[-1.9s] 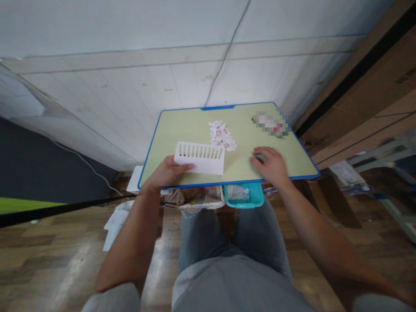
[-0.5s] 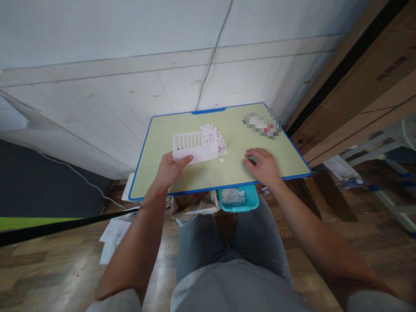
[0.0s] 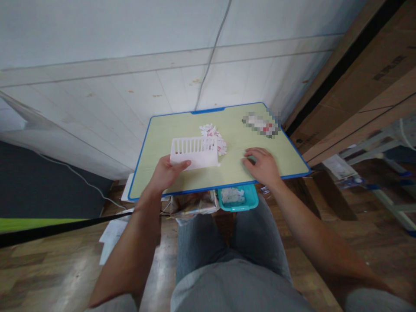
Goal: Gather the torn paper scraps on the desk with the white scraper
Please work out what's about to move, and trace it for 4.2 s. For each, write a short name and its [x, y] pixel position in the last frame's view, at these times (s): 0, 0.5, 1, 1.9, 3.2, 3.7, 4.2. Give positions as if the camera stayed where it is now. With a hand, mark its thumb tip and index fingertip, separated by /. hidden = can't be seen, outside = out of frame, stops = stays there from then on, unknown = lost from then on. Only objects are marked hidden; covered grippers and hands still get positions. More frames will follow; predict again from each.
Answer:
white slotted plastic scraper: [194, 153] [208, 164] [205, 156] [199, 148] [204, 154] [208, 168] [201, 167]
left hand: [194, 163]/[189, 158] [206, 174]/[204, 169] [204, 167]/[200, 163] [201, 156]/[194, 153] [206, 165]/[201, 162] [206, 175]/[202, 174] [201, 176]/[195, 173]

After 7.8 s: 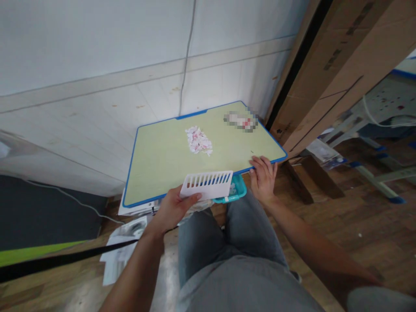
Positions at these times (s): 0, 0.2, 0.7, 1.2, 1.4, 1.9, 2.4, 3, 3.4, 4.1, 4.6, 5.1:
white slotted plastic scraper: [207, 185] [209, 188] [204, 178] [189, 153] [188, 155] [188, 157] [189, 152] [187, 147] [185, 147] [190, 156] [184, 162] [186, 165]
left hand: [204, 194]/[203, 193] [204, 195]/[203, 193] [199, 185]/[197, 185] [190, 161]/[186, 159] [188, 163]/[185, 161] [187, 164]/[183, 161] [188, 161]/[185, 158] [187, 155]/[184, 152] [185, 157]/[183, 153] [190, 164]/[186, 162] [184, 171]/[179, 170] [189, 174]/[183, 174]
right hand: [252, 170]/[248, 163] [252, 170]/[248, 163] [252, 172]/[247, 164] [245, 148]/[245, 151] stops

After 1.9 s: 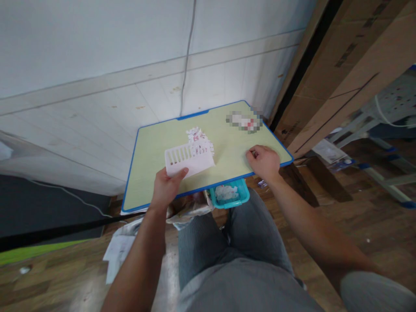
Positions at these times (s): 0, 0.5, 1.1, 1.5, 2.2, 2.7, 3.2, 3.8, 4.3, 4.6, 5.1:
white slotted plastic scraper: [189, 160] [190, 155] [188, 150] [186, 150] [191, 159] [184, 166] [186, 169] [195, 175] [189, 167] [189, 160] [189, 162]
left hand: [188, 168]/[184, 164] [189, 165]/[186, 161] [188, 159]/[185, 156] [185, 160]/[183, 156] [190, 169]/[187, 166] [184, 175]/[180, 174] [189, 179]/[183, 178] [195, 184]/[191, 183] [191, 177]/[187, 175] [191, 168]/[186, 166] [189, 171]/[185, 168]

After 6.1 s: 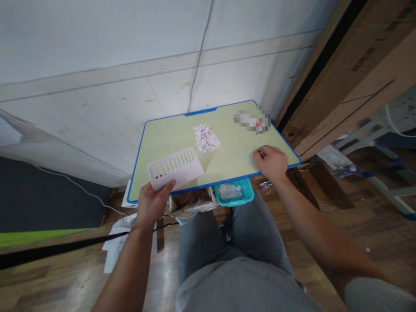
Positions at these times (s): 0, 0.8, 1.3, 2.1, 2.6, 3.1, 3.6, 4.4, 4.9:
white slotted plastic scraper: [176, 169] [181, 158] [182, 164] [177, 164] [174, 170] [171, 172] [171, 176] [169, 175] [166, 172]
left hand: [177, 180]/[172, 179] [183, 169]/[178, 167] [185, 173]/[178, 171] [180, 174]/[174, 171] [174, 181]/[170, 177] [172, 184]/[169, 180] [171, 187]/[167, 183] [169, 188]/[165, 180] [167, 183]/[162, 173]

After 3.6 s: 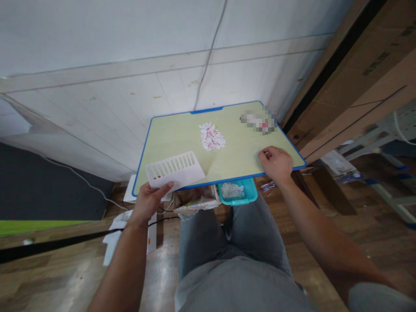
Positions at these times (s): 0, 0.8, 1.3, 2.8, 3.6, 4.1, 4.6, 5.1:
white slotted plastic scraper: [176, 172] [173, 171] [171, 167] [214, 113] [229, 129] [230, 129] [232, 125] [229, 124]
left hand: [176, 183]/[171, 179] [174, 184]/[169, 176] [172, 178]/[167, 169] [189, 112]/[191, 115] [188, 126]/[188, 125] [191, 129]/[192, 124] stops
right hand: [262, 152]/[261, 154] [262, 151]/[261, 152] [256, 148]/[258, 149] [204, 119]/[208, 132] [224, 144]/[231, 152] [223, 144]/[230, 151] [222, 142]/[229, 150] [219, 142]/[227, 152]

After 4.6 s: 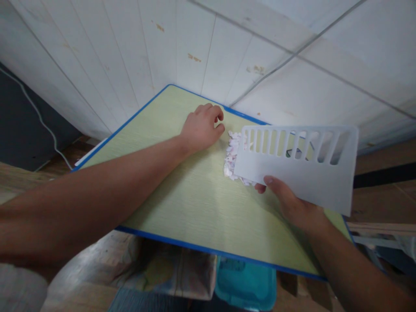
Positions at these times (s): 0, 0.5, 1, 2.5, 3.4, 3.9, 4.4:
white slotted plastic scraper: [292, 163] [289, 159] [278, 166] [267, 196] [270, 198] [289, 159] [298, 152]
right hand: [261, 178]/[262, 192] [256, 175]/[256, 193] [252, 183]/[256, 200] [240, 229]/[238, 226] [243, 235]/[245, 239] [260, 176]/[263, 194] [271, 169]/[272, 191]

